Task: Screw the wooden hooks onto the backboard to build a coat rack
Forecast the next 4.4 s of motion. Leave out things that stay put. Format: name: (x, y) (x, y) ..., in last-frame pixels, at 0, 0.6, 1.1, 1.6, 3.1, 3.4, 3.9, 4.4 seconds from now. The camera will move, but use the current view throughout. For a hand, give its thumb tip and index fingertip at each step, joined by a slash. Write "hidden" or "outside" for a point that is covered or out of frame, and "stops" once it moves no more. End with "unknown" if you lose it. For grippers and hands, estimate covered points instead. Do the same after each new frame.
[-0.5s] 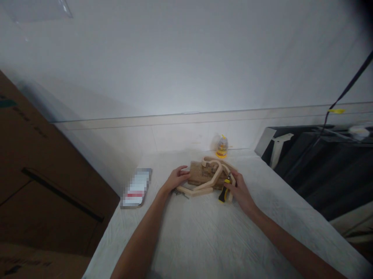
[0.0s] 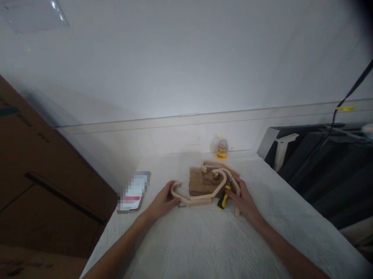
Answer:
curved wooden hook: (189, 201) (191, 202) (191, 202) (189, 196) (165, 187) (187, 191) (187, 191) (184, 185)
curved wooden hook: (217, 190) (218, 190) (218, 190) (218, 189) (184, 179) (186, 175) stops
curved wooden hook: (220, 165) (220, 165) (220, 165) (220, 165) (219, 165) (256, 165) (267, 191) (268, 198)
curved wooden hook: (235, 184) (236, 185) (238, 186) (237, 189) (251, 187) stops
bunch of metal screws: (181, 205) (179, 209) (194, 232) stops
left hand: (179, 199)/(176, 181) (182, 215)/(182, 207) (200, 222)/(204, 217) (200, 204)/(201, 198) (178, 190)/(177, 191) (181, 192)/(184, 190) (183, 194)/(188, 191) (184, 190)/(186, 187)
right hand: (226, 189)/(231, 178) (226, 189)/(231, 178) (226, 188)/(229, 177) (230, 187)/(227, 175) (231, 165)/(233, 160) (264, 160)/(267, 157) (262, 172)/(264, 169) (263, 167)/(267, 164)

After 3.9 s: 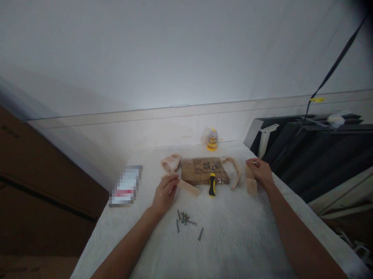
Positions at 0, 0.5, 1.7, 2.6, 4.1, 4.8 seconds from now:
plastic-wrapped carved wooden backboard: (204, 170) (204, 170) (204, 170) (205, 169) (198, 169) (196, 169)
yellow and black screwdriver: (213, 183) (213, 183) hidden (212, 179) (224, 165) (221, 166)
curved wooden hook: (180, 181) (176, 176) (197, 188) (187, 163) (181, 171) (182, 174)
left hand: (176, 184)/(180, 181) (176, 181)/(178, 177) (194, 199)/(194, 199) (188, 170)/(184, 169) (185, 177)/(177, 166) (186, 180)/(181, 166)
right hand: (248, 160)/(249, 158) (249, 155)/(252, 152) (200, 183)/(197, 182) (209, 179)/(207, 168) (222, 167)/(224, 154) (216, 165)/(218, 156)

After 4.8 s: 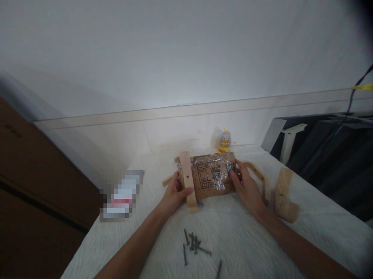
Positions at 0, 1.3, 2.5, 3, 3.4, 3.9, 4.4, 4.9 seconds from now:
yellow and black screwdriver: (238, 173) (239, 174) (247, 184) stops
left hand: (195, 189)/(188, 172) (193, 182)/(187, 174) (193, 180)/(187, 173) (184, 171)/(188, 173) (184, 171)/(188, 173) (186, 173)/(186, 176) (189, 175)/(187, 175) (193, 179)/(188, 174)
right hand: (231, 171)/(233, 160) (232, 172)/(233, 161) (197, 207)/(194, 205) stops

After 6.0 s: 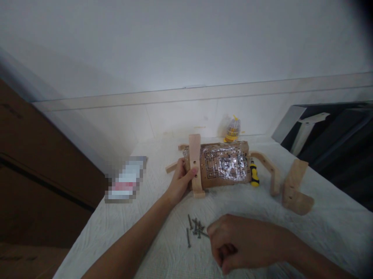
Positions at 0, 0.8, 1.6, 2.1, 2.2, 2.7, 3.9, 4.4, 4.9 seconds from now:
metal screw: (206, 235) (206, 235) (206, 235) (206, 235) (206, 235) (206, 235) (217, 201) (202, 178) (199, 177)
right hand: (221, 277)/(225, 278) (200, 163)/(206, 161) (196, 164)/(198, 166) (196, 163)/(200, 162) (196, 162)/(200, 162) (194, 161)/(199, 163) (214, 203)/(220, 211) (204, 177)/(199, 178) (201, 179)/(200, 183)

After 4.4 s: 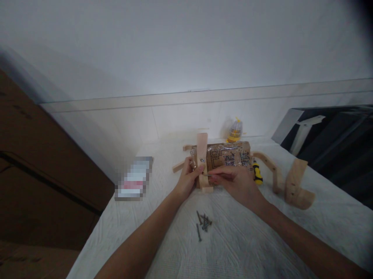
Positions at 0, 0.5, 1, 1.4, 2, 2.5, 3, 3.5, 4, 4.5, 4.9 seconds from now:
metal screw: (209, 176) (206, 175) (202, 173) (205, 173) (206, 172) (207, 172) (206, 172) (206, 172) stops
right hand: (211, 175)/(206, 176) (208, 176)/(208, 180) (200, 175)/(205, 175) (202, 173)/(207, 178) (202, 176)/(207, 181) (208, 171)/(211, 177) (215, 171)/(217, 175) (215, 170)/(217, 175) (206, 171)/(209, 176) (206, 173)/(208, 179) (202, 175)/(206, 183)

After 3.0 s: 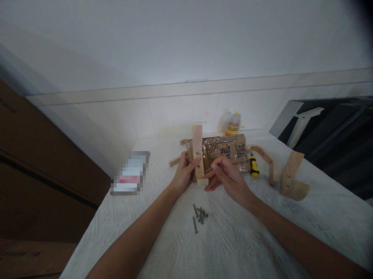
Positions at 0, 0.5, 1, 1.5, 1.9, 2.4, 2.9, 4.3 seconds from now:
right hand: (212, 164)/(214, 169) (211, 163)/(213, 169) (203, 165)/(206, 170) (203, 167)/(204, 172) (198, 169)/(203, 177) (199, 167)/(205, 175) (200, 170)/(204, 171) (264, 168)/(250, 168)

